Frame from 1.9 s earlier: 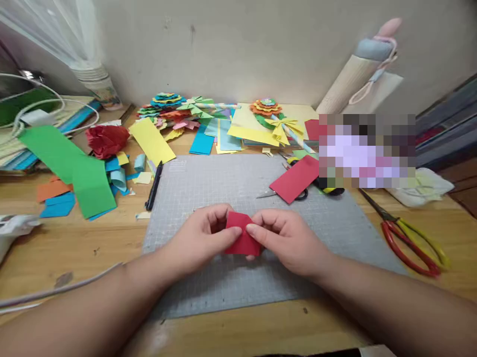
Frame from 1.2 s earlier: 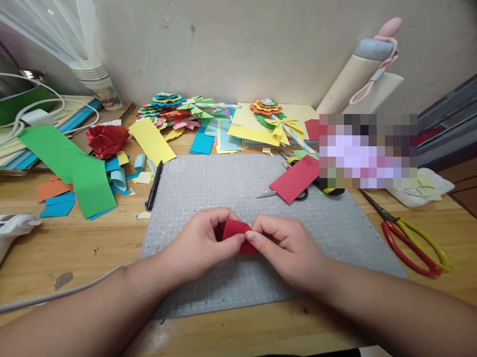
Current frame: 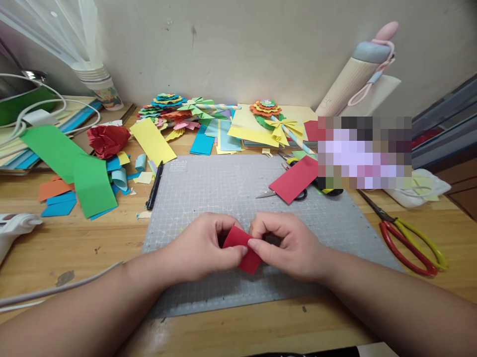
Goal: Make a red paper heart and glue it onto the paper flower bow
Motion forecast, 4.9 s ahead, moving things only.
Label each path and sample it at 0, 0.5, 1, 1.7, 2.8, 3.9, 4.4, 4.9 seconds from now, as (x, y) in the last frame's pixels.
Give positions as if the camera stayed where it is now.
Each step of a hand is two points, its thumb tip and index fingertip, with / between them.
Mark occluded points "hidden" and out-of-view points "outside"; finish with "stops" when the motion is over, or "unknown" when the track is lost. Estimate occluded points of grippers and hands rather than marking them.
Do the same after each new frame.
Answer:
small folded red paper: (243, 248) (243, 249) (241, 238) (242, 236) (238, 233) (250, 217) (248, 220) (248, 221)
left hand: (246, 254)/(241, 253) (246, 255)/(243, 253) (250, 237)/(239, 239) (248, 237)/(242, 241) (248, 234)/(243, 241) (240, 212)/(248, 222) (241, 213)/(249, 220) (243, 226)/(242, 229)
right hand: (252, 245)/(263, 253) (251, 235)/(262, 254) (251, 237)/(268, 252) (247, 232)/(263, 247) (245, 237)/(257, 252) (252, 216)/(264, 232) (252, 219)/(259, 237) (251, 220)/(263, 236)

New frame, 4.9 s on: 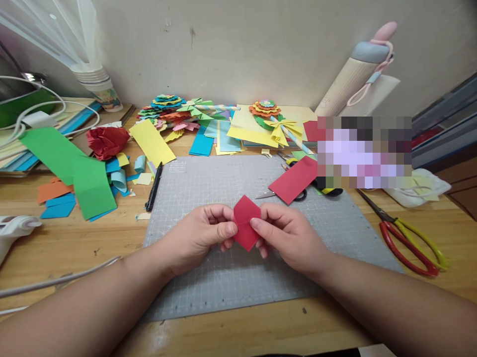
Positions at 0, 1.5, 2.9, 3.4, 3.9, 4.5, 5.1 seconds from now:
small folded red paper: (247, 222) (240, 226) (239, 228) (241, 232) (245, 233) (244, 236) (248, 234)
left hand: (242, 228)/(241, 230) (244, 228)/(239, 235) (247, 230)/(237, 240) (250, 235)/(240, 244) (246, 233)/(230, 237) (242, 225)/(227, 230) (232, 210)/(226, 234)
right hand: (250, 222)/(262, 237) (251, 234)/(250, 253) (249, 236)/(251, 254) (248, 239)/(256, 257) (251, 236)/(262, 254) (250, 238)/(265, 254) (253, 233)/(267, 246)

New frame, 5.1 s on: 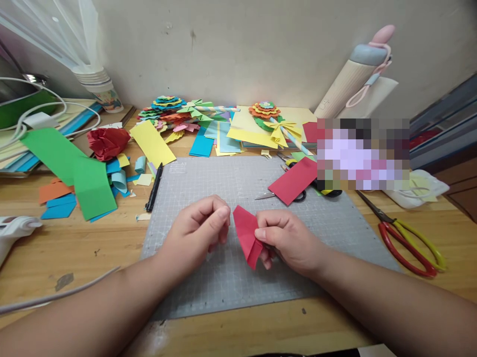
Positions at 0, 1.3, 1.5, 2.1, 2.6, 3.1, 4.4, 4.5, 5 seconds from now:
small folded red paper: (247, 235) (252, 222) (251, 222) (243, 239) (250, 249) (246, 235) (247, 239) (246, 243) (245, 245)
left hand: (232, 211)/(226, 234) (250, 231)/(252, 248) (252, 233)/(253, 251) (255, 236)/(255, 253) (245, 232)/(237, 259) (246, 230)/(245, 250) (237, 238)/(235, 246) (238, 241)/(235, 250) (231, 244)/(228, 251)
right hand: (253, 234)/(267, 247) (256, 222)/(262, 243) (257, 222)/(262, 241) (245, 238)/(255, 253) (250, 244)/(260, 254) (248, 233)/(257, 250) (245, 243)/(252, 249) (246, 243)/(251, 249) (251, 243)/(259, 253)

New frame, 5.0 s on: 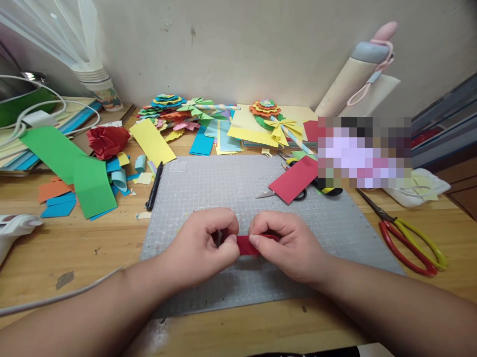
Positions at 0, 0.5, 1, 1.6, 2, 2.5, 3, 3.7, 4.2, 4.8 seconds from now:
small folded red paper: (245, 244) (243, 233) (244, 242) (242, 208) (247, 226) (247, 222) (232, 215) (239, 242) (235, 238) (235, 236)
left hand: (232, 243)/(228, 250) (243, 232)/(240, 234) (242, 243)/(237, 258) (233, 209)/(229, 217) (253, 242)/(247, 250) (248, 228)/(244, 233) (227, 205)/(217, 198) (231, 248)/(236, 258) (220, 273)/(233, 259) (220, 276)/(240, 253)
right hand: (252, 242)/(260, 252) (251, 232)/(254, 240) (253, 242)/(256, 250) (249, 222)/(243, 213) (251, 218)/(256, 228) (249, 220)/(257, 233) (248, 236)/(239, 225) (248, 253)/(249, 255) (247, 249)/(247, 252) (247, 240)/(252, 245)

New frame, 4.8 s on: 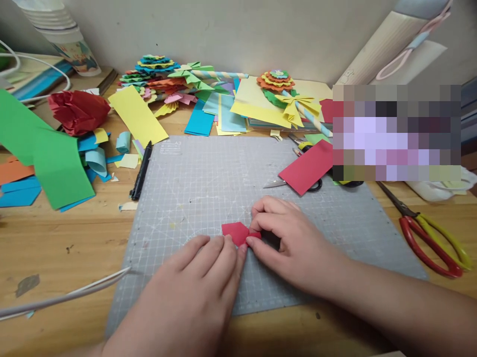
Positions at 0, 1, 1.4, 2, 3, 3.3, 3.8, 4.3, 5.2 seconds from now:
left hand: (222, 284)/(245, 253) (233, 292)/(246, 257) (223, 286)/(248, 253) (210, 281)/(244, 250) (222, 284)/(243, 258) (232, 290)/(252, 255) (232, 290)/(243, 257) (230, 289)/(246, 258) (225, 285)/(249, 256)
right hand: (253, 238)/(260, 244) (252, 234)/(260, 244) (256, 234)/(261, 241) (258, 233)/(259, 240) (257, 232)/(262, 238) (257, 231)/(262, 237) (257, 232)/(262, 238) (258, 231)/(259, 231) (275, 244)/(285, 273)

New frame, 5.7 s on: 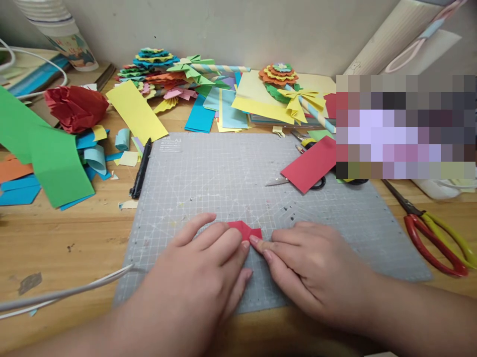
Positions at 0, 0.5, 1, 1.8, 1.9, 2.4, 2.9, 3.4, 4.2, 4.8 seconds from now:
small folded red paper: (243, 231) (245, 230) (244, 231) (243, 232) (243, 235) (244, 243) (258, 261) (253, 254) (251, 245) (246, 240)
left hand: (251, 264)/(249, 257) (253, 260)/(252, 255) (236, 283)/(248, 260) (233, 241)/(234, 228) (233, 243)/(231, 237) (236, 252)/(237, 252) (239, 248)/(258, 252) (240, 255)/(259, 261) (260, 253)/(248, 255) (255, 243)/(237, 237)
right hand: (269, 253)/(260, 262) (270, 249)/(262, 261) (271, 249)/(269, 264) (272, 249)/(257, 251) (267, 249)/(254, 246) (258, 241)/(259, 236) (264, 247)/(266, 222) (265, 242)/(270, 265) (258, 256)/(270, 276) (252, 262)/(264, 271)

